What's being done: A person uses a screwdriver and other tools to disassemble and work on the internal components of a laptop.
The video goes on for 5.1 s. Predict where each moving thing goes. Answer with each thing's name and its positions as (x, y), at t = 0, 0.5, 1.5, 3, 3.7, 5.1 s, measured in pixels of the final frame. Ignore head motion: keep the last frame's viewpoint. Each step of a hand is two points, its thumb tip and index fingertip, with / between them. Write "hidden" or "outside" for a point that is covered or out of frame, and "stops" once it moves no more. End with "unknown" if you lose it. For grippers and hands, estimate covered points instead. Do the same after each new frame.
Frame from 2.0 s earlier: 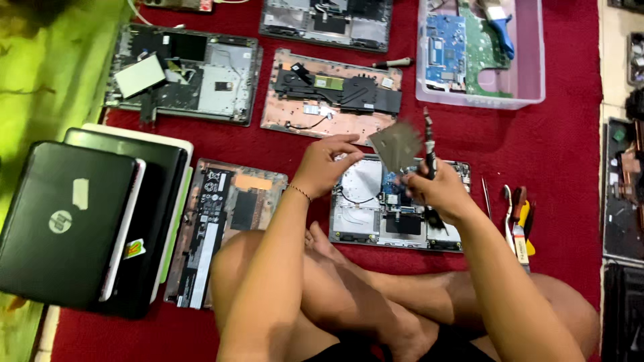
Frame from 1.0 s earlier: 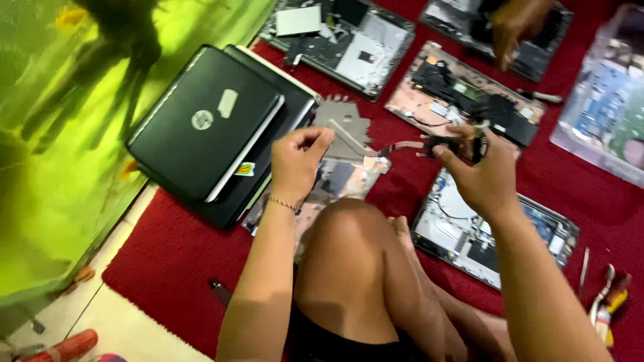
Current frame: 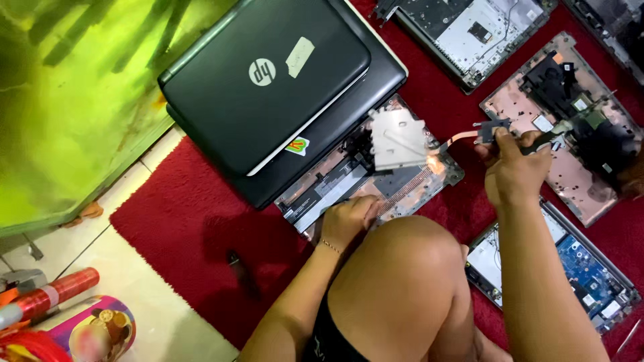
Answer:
metal heatsink plate with copper pipe: (411, 141) (391, 148) (363, 208) (355, 189) stops
black and silver screwdriver: (548, 137) (529, 136) (454, 144) (642, 349) outside outside
open laptop chassis with blue motherboard: (558, 269) (558, 269) (558, 269) (568, 292) (539, 274) (571, 293)
left hand: (378, 201)/(375, 197) (403, 173)/(394, 178) (332, 226)/(325, 220) (566, 252)/(560, 237) (500, 226)/(501, 221) (522, 242)/(511, 225)
right hand: (502, 130)/(523, 140) (481, 131)/(502, 142) (422, 173)/(445, 169) (600, 350)/(613, 361) (629, 348)/(638, 350) (623, 337)/(636, 352)

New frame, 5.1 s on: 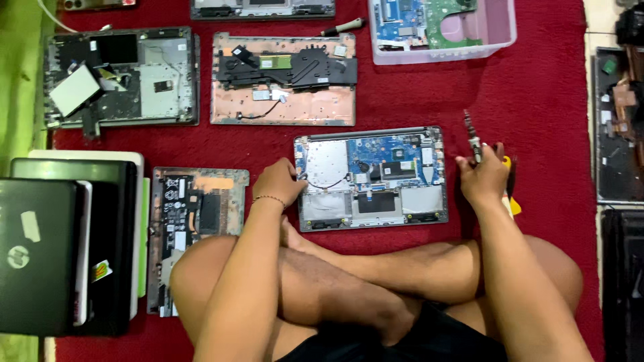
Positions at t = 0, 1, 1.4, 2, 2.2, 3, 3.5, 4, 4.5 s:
black and silver screwdriver: (474, 143) (372, 172) (353, 168) (341, 172) (358, 170) (313, 175) (324, 171) (327, 179) (327, 178)
left hand: (305, 181)/(294, 175) (340, 182)/(338, 176) (336, 184)/(332, 185) (332, 184)/(329, 186) (322, 183)/(323, 182) (291, 170)/(294, 170) (299, 171)/(300, 167) (305, 167)/(310, 170) (304, 170)/(308, 170)
right hand: (461, 162)/(476, 164) (365, 182)/(376, 176) (348, 180)/(359, 174) (346, 179)/(355, 172) (353, 179)/(360, 170) (311, 186)/(317, 181) (313, 183)/(320, 184) (320, 190)/(325, 187) (319, 187)/(323, 187)

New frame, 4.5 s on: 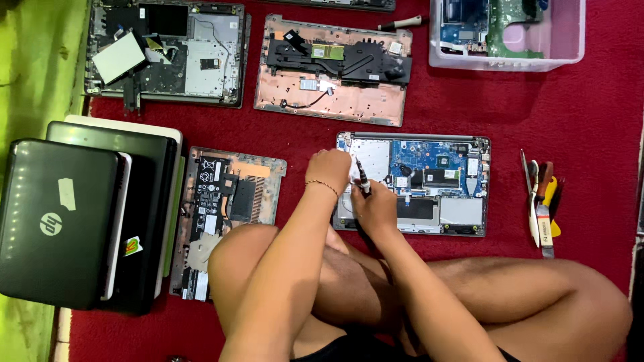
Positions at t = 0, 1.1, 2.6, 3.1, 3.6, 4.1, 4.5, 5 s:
black and silver screwdriver: (363, 181) (392, 181) (410, 175) (416, 179) (407, 183) (413, 183) (466, 202) (517, 237)
small white ribbon cable: hidden (358, 201) (384, 185) (264, 122) (205, 228) hidden hidden hidden
left hand: (340, 170)/(343, 170) (356, 185)/(358, 184) (376, 184)/(373, 187) (287, 154)/(284, 156) (205, 246)/(206, 244) (323, 169)/(318, 166) (341, 197)/(334, 194) (356, 217)/(352, 209)
right hand: (354, 189)/(358, 189) (376, 183)/(372, 186) (393, 181)/(400, 179) (398, 182)/(402, 178) (396, 183)/(399, 183) (411, 193)/(415, 176) (470, 215)/(473, 204) (541, 269)/(524, 231)

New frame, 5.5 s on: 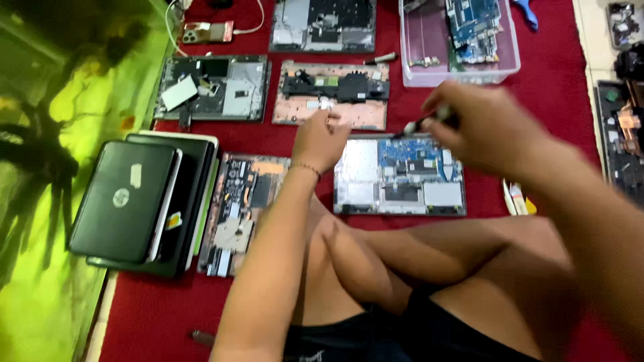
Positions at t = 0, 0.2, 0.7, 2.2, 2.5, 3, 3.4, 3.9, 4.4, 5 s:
black and silver screwdriver: (425, 124) (388, 124) (364, 127) (344, 132) (342, 125) (343, 124) (335, 124) (338, 125) (340, 127) (344, 128)
left hand: (349, 126)/(341, 119) (333, 144)/(331, 143) (334, 152)/(332, 147) (329, 151)/(332, 151) (331, 153)/(335, 151) (333, 152)/(337, 141) (335, 154)/(336, 143) (335, 148)/(333, 137) (335, 148)/(336, 144) (333, 147)/(340, 143)
right hand: (430, 128)/(433, 121) (385, 133)/(390, 119) (359, 134)/(362, 126) (353, 130)/(358, 134) (348, 135)/(349, 133) (354, 127)/(354, 125) (341, 129)/(336, 124) (343, 122)/(335, 114) (347, 126)/(340, 116) (351, 134)/(345, 121)

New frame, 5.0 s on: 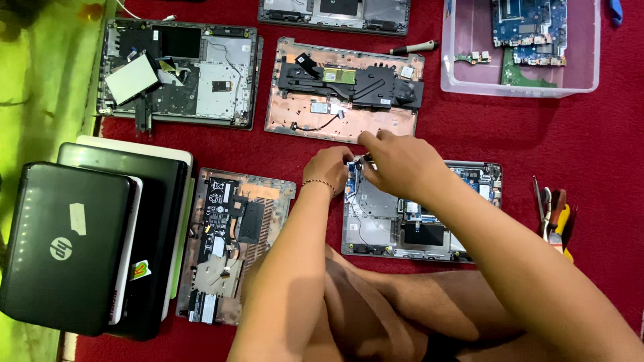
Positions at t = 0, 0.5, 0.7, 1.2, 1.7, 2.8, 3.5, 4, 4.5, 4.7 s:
black and silver screwdriver: (364, 158) (363, 157) (370, 155) (382, 150) (375, 194) (365, 198) hidden hidden hidden hidden
left hand: (343, 167)/(352, 161) (342, 168)/(352, 162) (343, 167)/(352, 160) (348, 166)/(352, 166) (338, 163)/(342, 172) stops
right hand: (374, 169)/(366, 146) (379, 168)/(366, 147) (375, 157)/(377, 150) (377, 155)/(385, 151) (375, 197)/(380, 189) (368, 206)/(370, 201) (365, 205)/(353, 199) (363, 209)/(349, 188) (366, 209)/(354, 189) (364, 205)/(362, 192)

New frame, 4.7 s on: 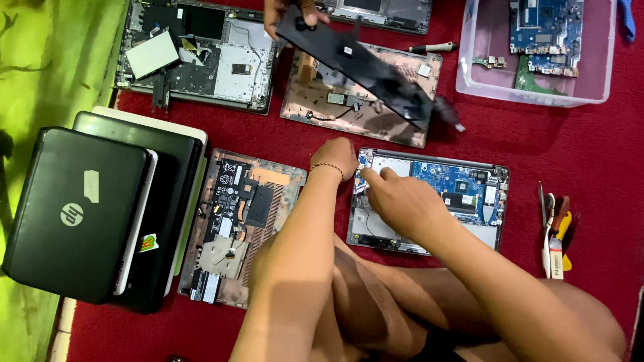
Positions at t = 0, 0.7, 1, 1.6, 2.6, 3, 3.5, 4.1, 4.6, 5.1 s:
black and silver screwdriver: hidden hidden hidden hidden (424, 182) (432, 177) (450, 202) (440, 194) (526, 199) (504, 210)
left hand: (350, 158)/(353, 164) (349, 159)/(352, 166) (349, 160)/(353, 167) (350, 160)/(355, 167) (372, 168)/(374, 172) (384, 165)/(386, 167) (281, 145)/(287, 148) (265, 202)/(261, 206) (258, 203)/(257, 206) (331, 177)/(326, 174)
right hand: (375, 194)/(373, 181) (371, 194)/(369, 179) (366, 195)/(370, 179) (374, 193)/(372, 180) (433, 188)/(440, 180) (447, 184)/(453, 177) (451, 205)/(458, 204) (455, 203)/(456, 205) (521, 218)/(532, 194) (478, 215)/(487, 224)

